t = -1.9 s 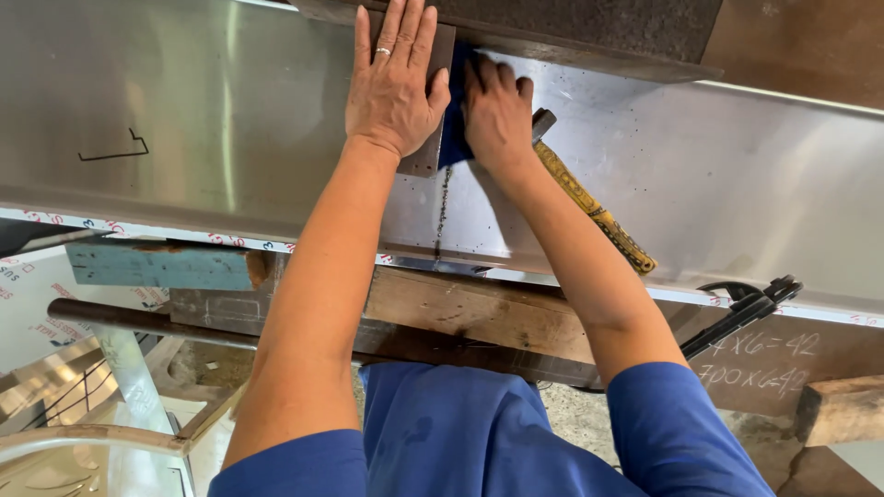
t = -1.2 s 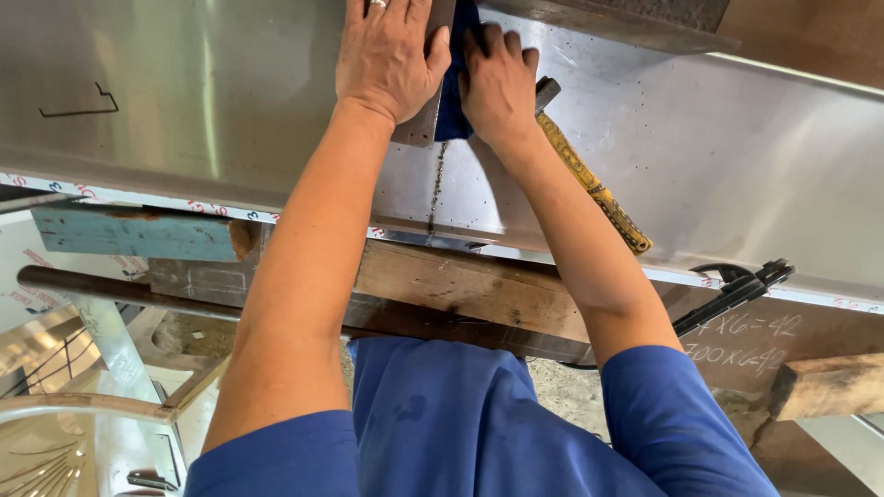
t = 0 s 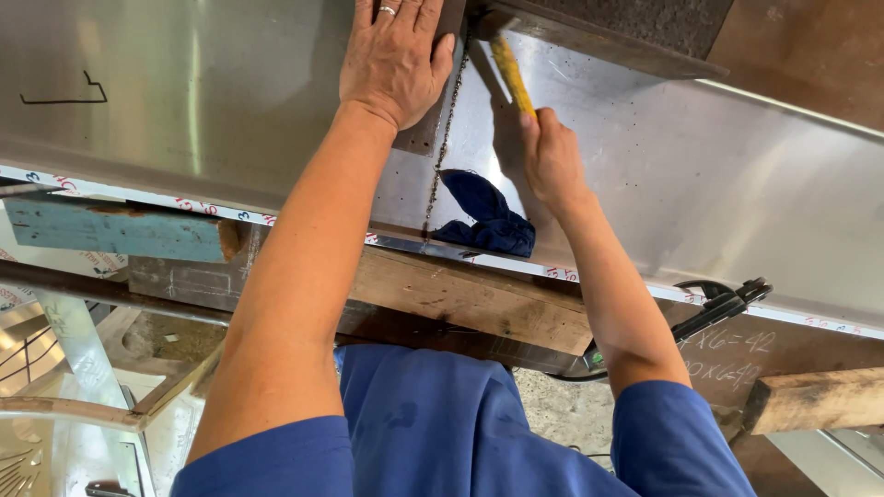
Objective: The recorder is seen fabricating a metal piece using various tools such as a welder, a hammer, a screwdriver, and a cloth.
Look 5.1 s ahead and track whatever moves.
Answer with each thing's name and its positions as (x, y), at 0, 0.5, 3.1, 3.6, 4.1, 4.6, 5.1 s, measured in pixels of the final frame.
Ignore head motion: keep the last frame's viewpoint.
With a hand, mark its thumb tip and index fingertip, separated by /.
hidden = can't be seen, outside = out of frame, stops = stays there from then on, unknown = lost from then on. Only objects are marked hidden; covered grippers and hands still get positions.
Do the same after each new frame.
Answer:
yellow-handled hammer: (522, 99) (510, 109) (506, 206) (516, 203) (518, 204) (521, 207) (510, 144)
brown rectangular metal block: (416, 66) (416, 66) (416, 66) (416, 66) (407, 64) (386, 108) (387, 106)
right hand: (528, 117)/(534, 126) (513, 122)/(525, 137) (498, 204)/(508, 195) (503, 199)/(513, 198) (505, 203)/(516, 201) (508, 203)/(519, 204) (510, 142)/(522, 158)

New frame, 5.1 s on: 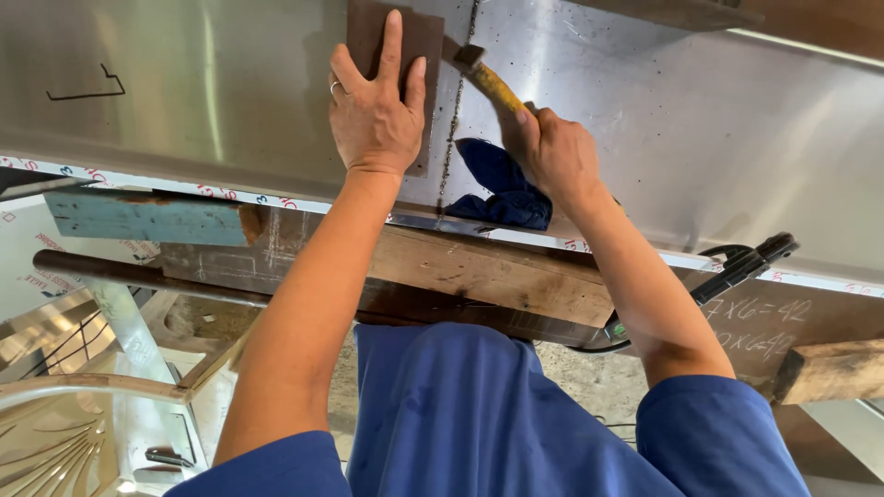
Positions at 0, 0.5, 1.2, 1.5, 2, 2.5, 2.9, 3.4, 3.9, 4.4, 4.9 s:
yellow-handled hammer: (522, 116) (617, 125) stops
dark blue cloth: (503, 192) (493, 177) (457, 56) (569, 129) (493, 6) (483, 12) (459, 172) (455, 119) (467, 69) (457, 170) (452, 175)
brown rectangular metal block: (394, 80) (364, 68) (266, 74) (390, 79) (403, 78) (405, 70) (409, 76) stops
left hand: (419, 64)/(394, 13) (409, 88)/outside (322, 96)/outside (437, 96)/outside (443, 59)/outside (442, 52)/outside (441, 49)/outside (439, 49)/outside (442, 50)/outside stops
right hand: (523, 114)/(536, 132) (507, 196)/(526, 144) (436, 110)/(440, 58) (537, 160)/(562, 125) (492, 50)/(503, 13) (465, 39)/outside (458, 174)/(449, 153) (458, 126)/(454, 109) (477, 26)/outside (460, 157)/(455, 144) (456, 166)/(451, 154)

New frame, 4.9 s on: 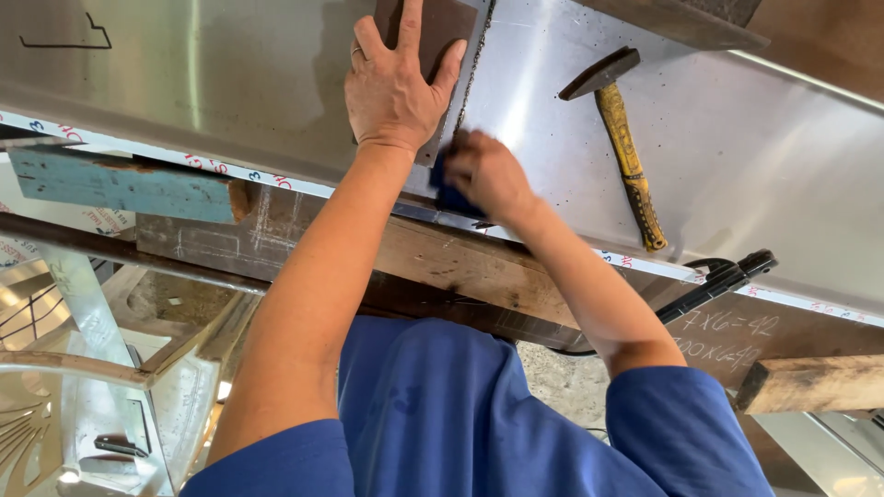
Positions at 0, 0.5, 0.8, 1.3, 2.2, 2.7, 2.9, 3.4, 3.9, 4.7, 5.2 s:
dark blue cloth: (452, 179) (480, 70) (477, 66) (583, 76) (499, 43) (488, 96) (526, 51) (472, 165) (466, 123) (452, 164) (498, 197)
right hand: (455, 169)/(452, 157) (492, 14)/(497, 0) (498, 3)/outside (638, 60)/(650, 55) (485, 56)/(504, 1) (494, 108)/(495, 58) (516, 61)/outside (479, 164)/(455, 141) (461, 130)/(464, 106) (459, 168)/(456, 148) (480, 85)/(516, 25)

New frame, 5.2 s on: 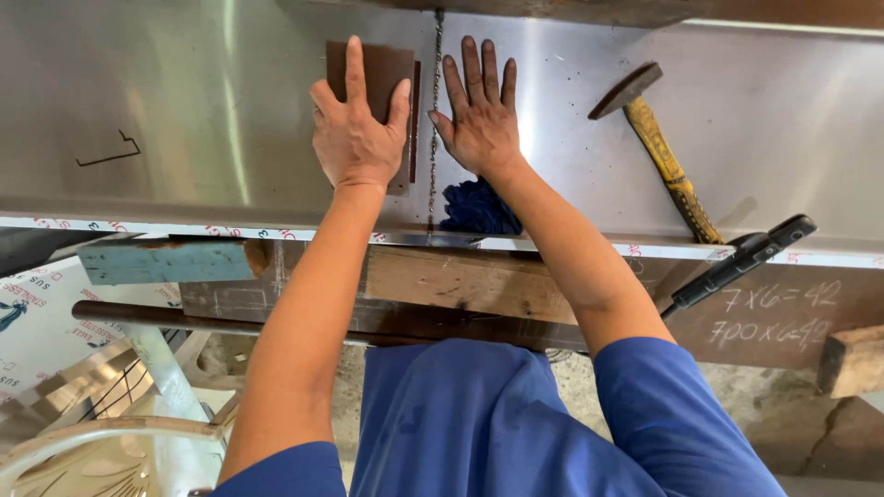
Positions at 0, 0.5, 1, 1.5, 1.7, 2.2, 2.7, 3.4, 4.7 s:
yellow-handled hammer: (664, 159) (664, 159) (616, 143) (505, 74) (504, 75) (498, 77) (501, 74) (519, 74) (525, 79)
right hand: (430, 112)/(448, 53) (461, 108)/(473, 64) (605, 151)/(623, 144) (484, 81)/(510, 84) (484, 80)/(511, 86) (476, 81)/(505, 86) (477, 73)/(507, 79) (502, 90)/(535, 94) (509, 86)/(540, 90)

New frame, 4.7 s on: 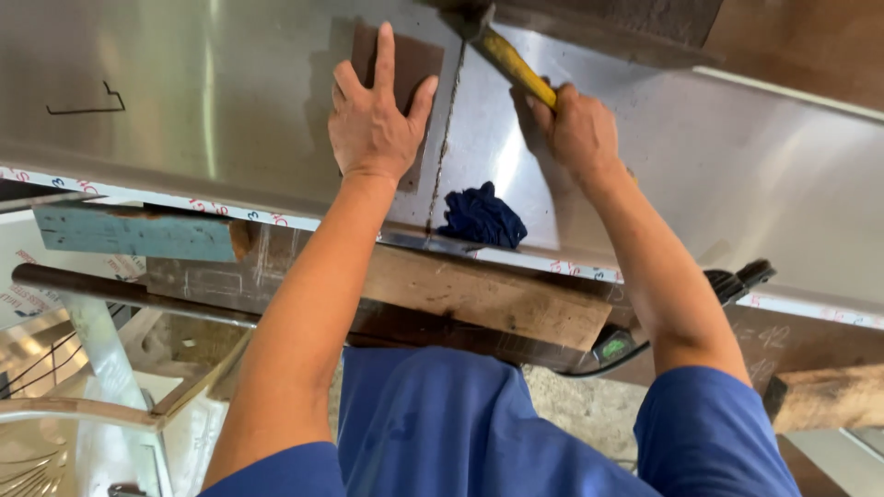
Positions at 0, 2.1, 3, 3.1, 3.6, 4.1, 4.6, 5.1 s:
yellow-handled hammer: (543, 91) (506, 211) (517, 190) (517, 174) (542, 115) (522, 139) stops
left hand: (431, 77)/(386, 20) (425, 69)/(389, 88) (428, 75)/(382, 47) (430, 75)/(383, 46) (432, 71)/(383, 12) (427, 75)/(379, 23) (412, 244)/(405, 242) (306, 414)/(305, 421)
right hand: (532, 95)/(560, 103) (493, 205)/(504, 195) (519, 183)/(535, 196) (518, 166)/(526, 175) (555, 123)/(573, 127) (489, 211)/(497, 207) (444, 263)/(462, 226) (445, 274)/(471, 241)

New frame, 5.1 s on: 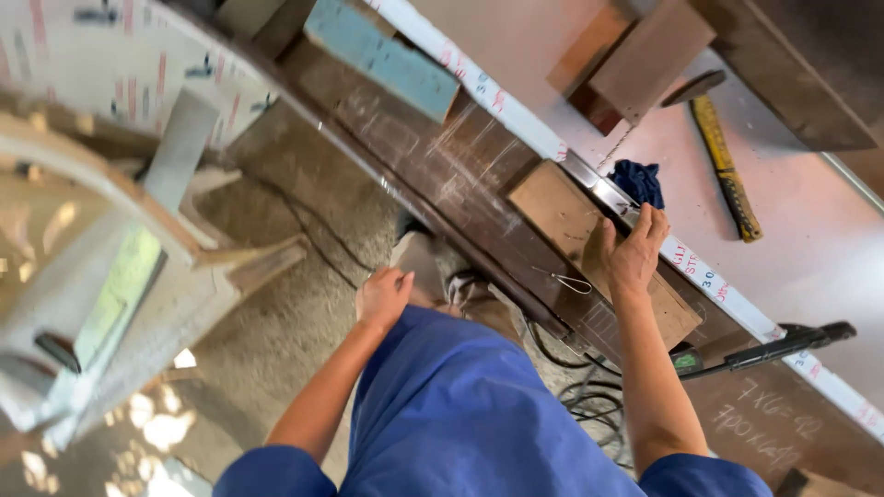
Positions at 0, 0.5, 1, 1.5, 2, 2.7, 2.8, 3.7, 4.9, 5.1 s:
left hand: (411, 275)/(401, 282) (318, 159)/(311, 162) (257, 55)/(251, 63) (292, 70)/(292, 61) (305, 91)/(312, 78) (421, 156)/(418, 160) (424, 158)/(420, 163) (387, 50)/(395, 54) (395, 25)/(402, 30) (391, 21)/(398, 29)
right hand: (606, 221)/(647, 204) (600, 200)/(652, 205) (590, 194)/(639, 208) (449, 144)/(454, 145) (298, 59)/(319, 73) (322, 77)/(319, 86) (316, 74)/(311, 81) (409, 57)/(409, 73) (473, 94)/(500, 92) (468, 90)/(506, 82)

